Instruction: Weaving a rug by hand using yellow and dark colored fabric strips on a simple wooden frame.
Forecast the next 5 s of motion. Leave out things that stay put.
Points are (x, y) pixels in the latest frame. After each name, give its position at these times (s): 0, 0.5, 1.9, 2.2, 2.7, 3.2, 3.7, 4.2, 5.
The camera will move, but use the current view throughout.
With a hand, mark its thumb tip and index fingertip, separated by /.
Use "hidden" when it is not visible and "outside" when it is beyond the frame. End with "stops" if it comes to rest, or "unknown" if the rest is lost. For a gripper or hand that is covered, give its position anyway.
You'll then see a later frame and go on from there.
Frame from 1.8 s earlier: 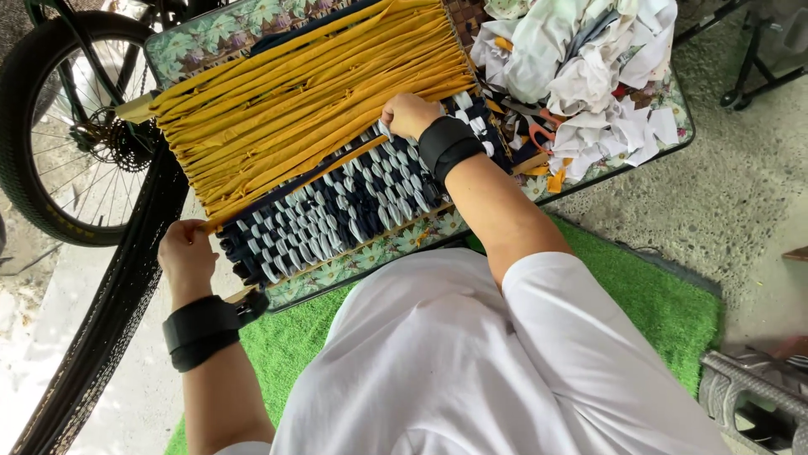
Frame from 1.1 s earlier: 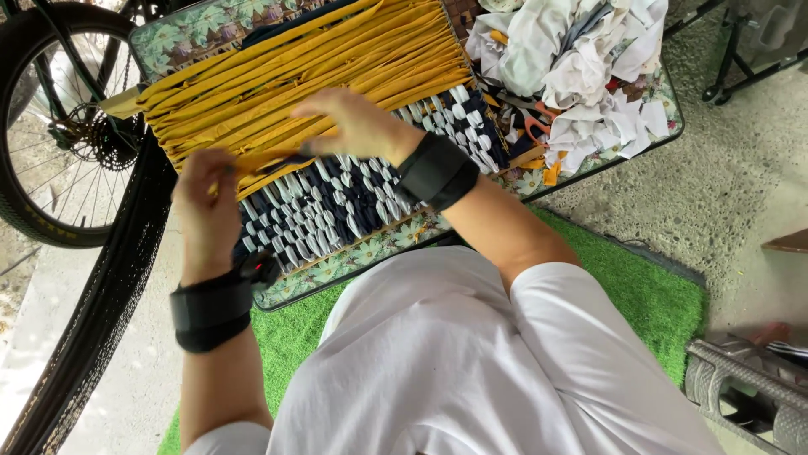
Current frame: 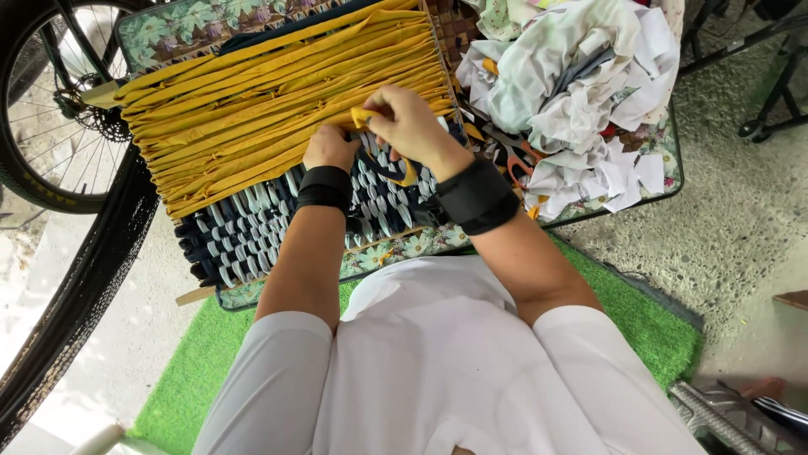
yellow and navy fabric weaving strips: (379, 142) (344, 140) (275, 169) (310, 123) (466, 128) (376, 155) (370, 159) (301, 183) (331, 122)
left hand: (361, 144)/(337, 136) (342, 148)/(337, 149) (188, 196)/(198, 192) (289, 117)/(274, 94) (378, 147)/(363, 140) (363, 155)/(367, 159) (355, 158)/(342, 147) (208, 213)/(211, 199) (319, 120)/(318, 113)
right hand: (367, 118)/(364, 113) (347, 138)/(349, 137) (357, 125)/(363, 122) (296, 159)/(292, 144) (479, 102)/(473, 94) (375, 150)/(380, 150) (365, 158)/(367, 153) (384, 145)/(384, 143) (336, 132)/(322, 120)

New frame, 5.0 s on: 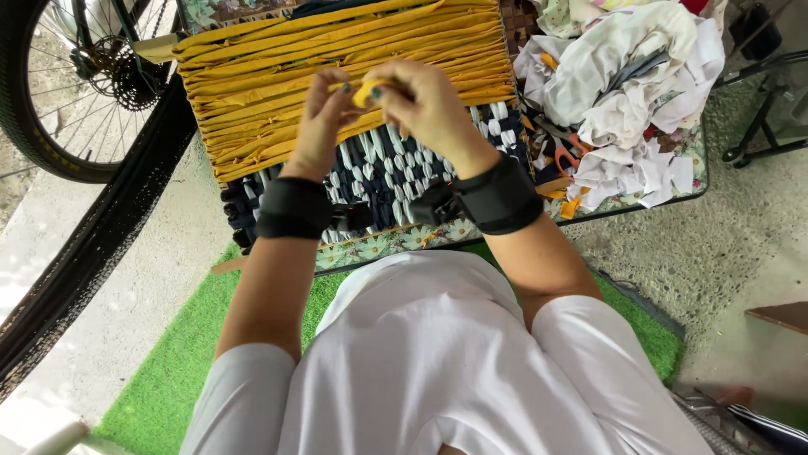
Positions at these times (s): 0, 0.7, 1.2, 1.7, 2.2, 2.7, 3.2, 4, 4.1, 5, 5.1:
yellow and navy fabric weaving strips: (366, 95) (403, 126) (377, 146) (388, 151) (326, 136) (313, 163) (323, 162) (336, 167) (338, 171) (343, 181) (342, 178)
left hand: (350, 94)/(350, 86) (368, 137)/(363, 131) (354, 141)/(360, 133) (361, 137)/(365, 118) (300, 142)/(289, 146) (257, 183)/(249, 175) (259, 186)/(253, 177) (268, 195)/(250, 187) (264, 190)/(250, 188) (271, 199)/(262, 197) (269, 194)/(261, 197)
right hand: (375, 102)/(361, 89) (409, 113)/(407, 105) (357, 142)/(357, 140) (369, 130)/(378, 130) (387, 116)/(406, 121) (396, 126)/(398, 126) (410, 134)/(415, 141) (513, 132)/(510, 129) (467, 156)/(452, 151) (440, 168)/(423, 142) (433, 167)/(415, 138)

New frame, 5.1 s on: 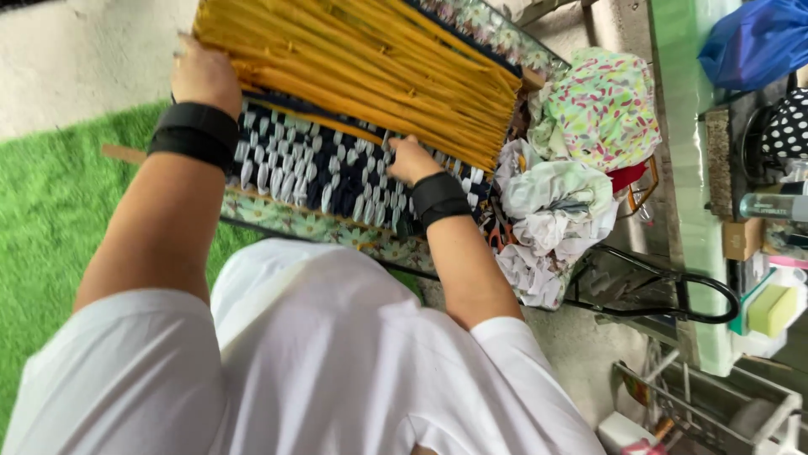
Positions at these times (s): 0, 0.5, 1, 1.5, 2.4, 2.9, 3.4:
yellow and navy fabric weaving strips: (306, 114) (306, 107) (435, 109) (438, 148) (385, 156) (371, 135) (314, 123)
left hand: (225, 62)/(208, 57) (217, 44)/(184, 27) (398, 75)/(397, 90) (363, 122)/(361, 125) (367, 132)/(374, 132) (343, 110)/(335, 102) (246, 93)/(243, 97)
right hand: (391, 169)/(392, 138) (392, 169)/(392, 140) (428, 113)/(423, 112) (457, 129)/(452, 125) (380, 130)/(381, 125) (382, 128)/(380, 127) (388, 136)/(392, 133)

